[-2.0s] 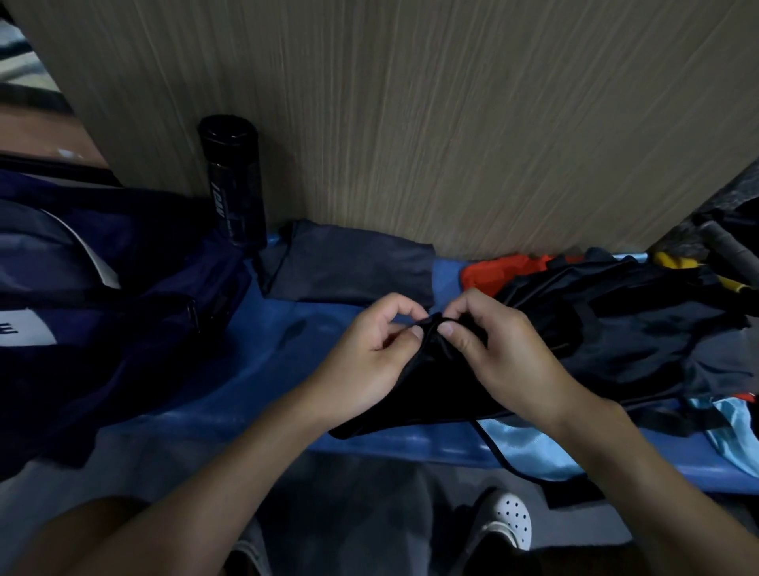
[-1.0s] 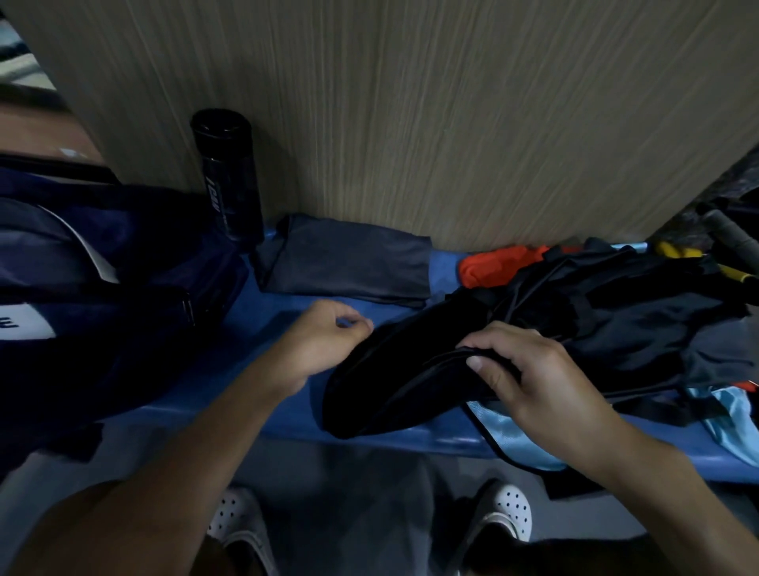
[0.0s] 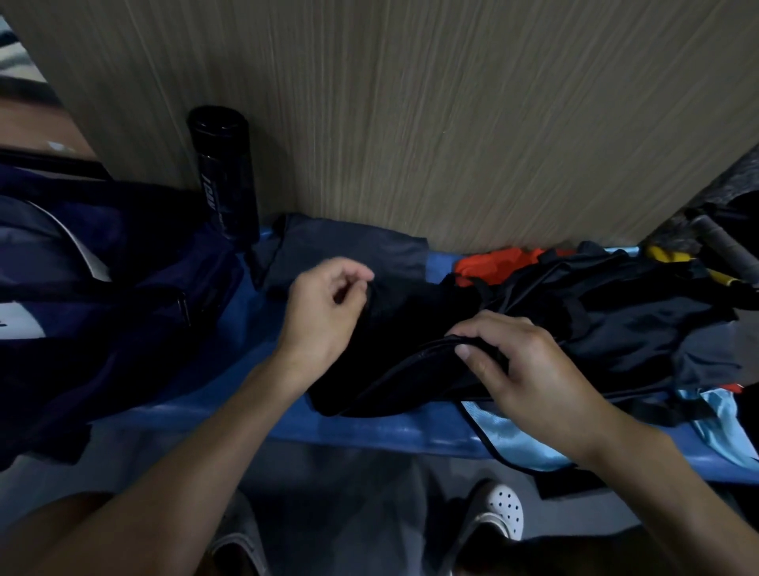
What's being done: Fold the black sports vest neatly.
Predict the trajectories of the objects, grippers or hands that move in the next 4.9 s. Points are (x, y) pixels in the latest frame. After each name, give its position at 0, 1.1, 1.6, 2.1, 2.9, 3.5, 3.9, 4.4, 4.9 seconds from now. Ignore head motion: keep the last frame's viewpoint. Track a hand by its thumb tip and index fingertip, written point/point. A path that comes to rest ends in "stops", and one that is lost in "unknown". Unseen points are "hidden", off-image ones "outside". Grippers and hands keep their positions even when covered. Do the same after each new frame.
black sports vest: (540, 323) (478, 353) (506, 342) (498, 344) (452, 382) (453, 374) (483, 364) (486, 363) (445, 376)
left hand: (359, 283)/(373, 279) (389, 322)/(381, 291) (298, 302)/(299, 308) (373, 376)/(383, 339) (335, 357)/(351, 340) (358, 350)/(358, 334) (362, 356)/(370, 325) (353, 351)/(350, 324) (335, 353)/(333, 310)
right hand: (457, 348)/(441, 343) (386, 281)/(379, 282) (413, 354)/(406, 334) (433, 395)/(435, 367) (452, 354)/(453, 343) (457, 354)/(452, 314) (426, 369)/(397, 335) (401, 336)/(399, 299) (437, 360)/(437, 332)

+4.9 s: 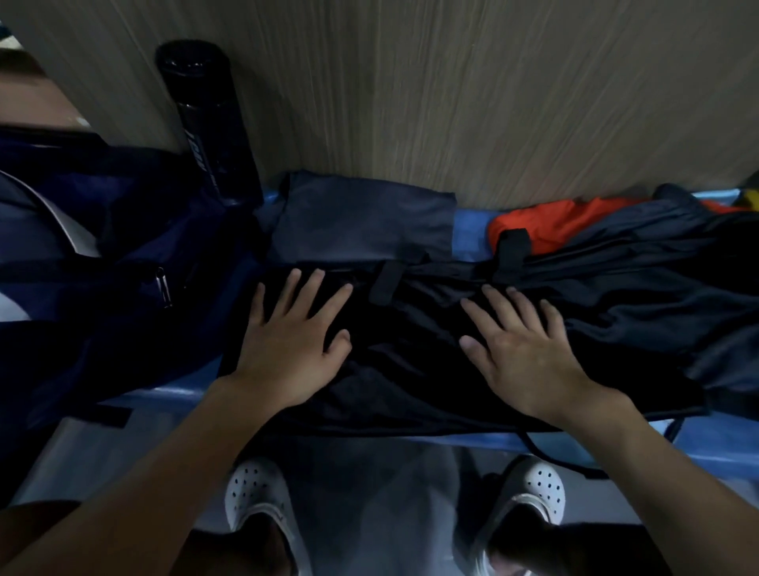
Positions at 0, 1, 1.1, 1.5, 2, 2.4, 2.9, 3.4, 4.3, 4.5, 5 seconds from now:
black sports vest: (474, 356) (556, 344) (564, 341) (575, 351) (568, 332) (562, 344) (559, 345) (556, 341) (529, 347) (489, 357) (481, 367)
left hand: (345, 331)/(344, 282) (544, 310)/(536, 276) (555, 287)/(537, 267) (712, 278)/(704, 237) (682, 210)/(684, 215) (731, 255)/outside (695, 282)/(733, 215) (672, 226)/(714, 193) (609, 273)/(645, 268) (530, 295)/(567, 289) (590, 299)/(602, 260)
right hand: (465, 339)/(467, 304) (650, 341)/(649, 310) (676, 327)/(680, 296) outside outside outside outside outside (662, 347)/(667, 307) (600, 373)/(607, 328) (599, 376)/(599, 339)

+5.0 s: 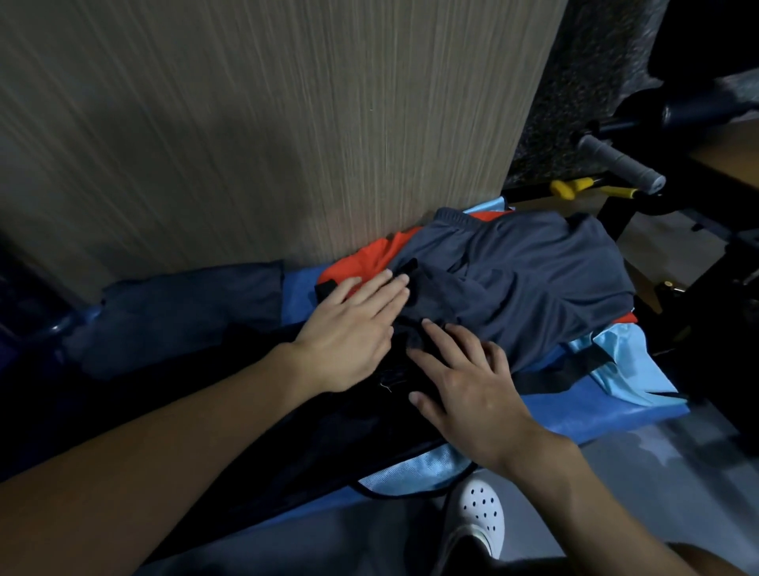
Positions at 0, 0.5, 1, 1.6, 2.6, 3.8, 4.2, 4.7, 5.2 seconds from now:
black sports vest: (308, 428) (310, 440) (233, 422) (226, 445) (221, 444) (168, 457) (257, 425) (319, 413) (325, 413)
left hand: (389, 331)/(400, 290) (390, 357)/(395, 321) (339, 371)/(352, 345) (50, 534)/(6, 524) (71, 546)/(38, 569) outside (189, 513)/(180, 493) (310, 505)/(314, 470) (293, 453)/(287, 402)
right hand: (413, 398)/(415, 361) (413, 395)/(412, 354) (394, 389)/(403, 365) (90, 414)/(86, 381) (98, 400)/(88, 385) (75, 380)/(40, 381) (239, 333)/(183, 356) (320, 337)/(276, 353) (300, 377)/(289, 344)

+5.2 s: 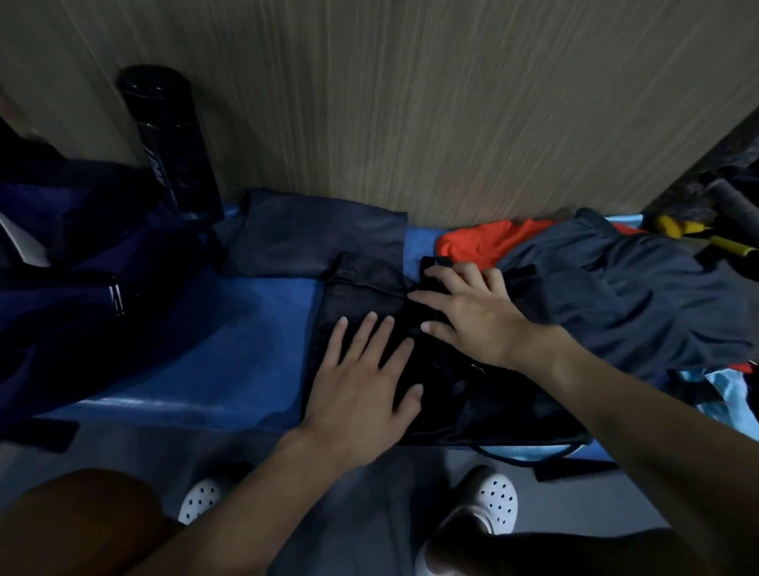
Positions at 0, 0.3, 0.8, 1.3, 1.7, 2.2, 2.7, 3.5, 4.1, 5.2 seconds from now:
black sports vest: (439, 362) (436, 357) (444, 361) (439, 375) (443, 370) (390, 347) (370, 350) (373, 363) (354, 365) (355, 357)
left hand: (414, 386)/(404, 342) (408, 367)/(400, 313) (403, 353)/(394, 321) (525, 313)/(577, 298) (502, 301)/(516, 300) (357, 275)/(388, 276) (334, 294)/(324, 276) (340, 289)/(329, 284) (315, 272)/(318, 269) (315, 273)/(324, 263)
right hand: (421, 324)/(410, 292) (457, 351)/(449, 319) (474, 370)/(459, 330) (556, 364)/(571, 365) (547, 370)/(563, 386) (405, 398)/(400, 375) (415, 339)/(421, 329) (393, 287)/(402, 300) (387, 288)/(392, 277) (389, 275)/(381, 282)

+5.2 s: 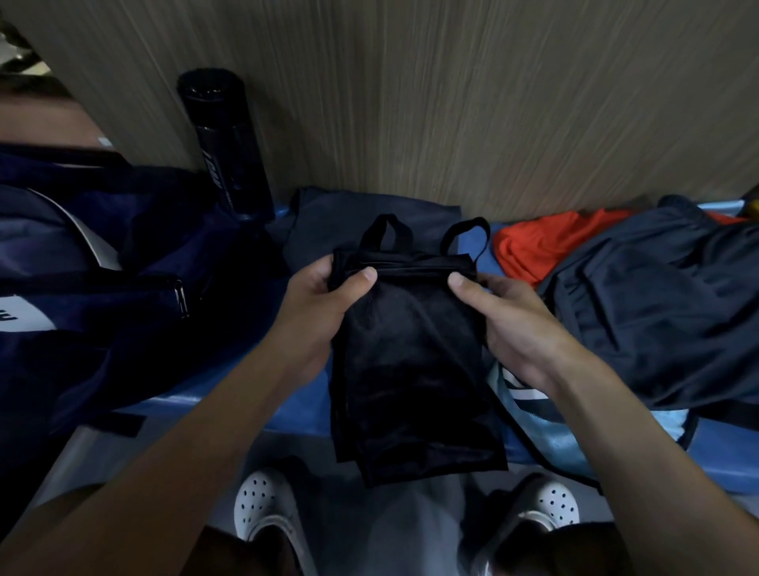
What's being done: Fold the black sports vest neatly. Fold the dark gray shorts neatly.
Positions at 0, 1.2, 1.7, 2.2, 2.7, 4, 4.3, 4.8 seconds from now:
black sports vest: (413, 362) (353, 348) (367, 363) (368, 366) (371, 361) (378, 235) (375, 236) (358, 231)
left hand: (370, 274)/(378, 262) (404, 460)/(422, 408) (350, 352)/(340, 294) (326, 338)/(295, 286) (338, 319)/(303, 263) (368, 240)/(363, 209) (366, 239)/(362, 206) (450, 241)/(444, 231)
right hand: (450, 276)/(439, 282) (476, 343)/(483, 313) (383, 376)/(403, 327) (406, 343)/(439, 292) (423, 335)/(441, 312) (385, 241)/(387, 211) (380, 242)/(386, 213) (510, 288)/(509, 274)

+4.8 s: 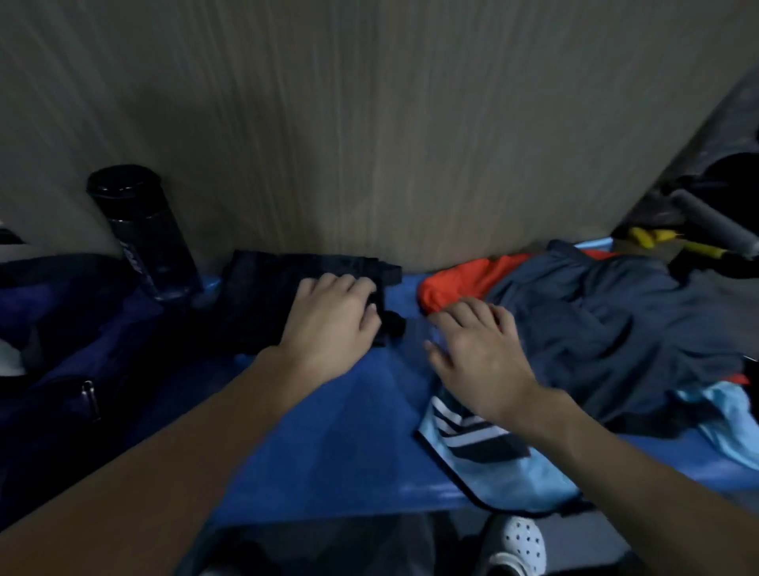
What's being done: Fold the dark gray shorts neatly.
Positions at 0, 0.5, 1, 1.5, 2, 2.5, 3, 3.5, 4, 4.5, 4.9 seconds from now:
black sports vest: (285, 303) (317, 301) stops
dark gray shorts with white stripes: (605, 333) (563, 332) (578, 321) (549, 342) (514, 378) (512, 362) (523, 325) (419, 366) (482, 374) (444, 363) (447, 358)
left hand: (372, 303)/(368, 293) (464, 381)/(460, 382) (496, 318)/(495, 337) (462, 337)/(470, 358) (558, 277)/(537, 262) (607, 224)/(634, 214) outside (322, 148)/(300, 69) (729, 345)/(634, 222) (501, 67)/(505, 89) (597, 18)/(530, 29)
right hand: (429, 342)/(432, 326) (583, 438)/(577, 435) (524, 381)/(546, 397) (636, 367)/(613, 344) (603, 283)/(597, 258) (646, 270)/(639, 249) (676, 249)/(729, 224) (678, 203)/(679, 199) outside/(661, 91) (742, 144)/outside outside

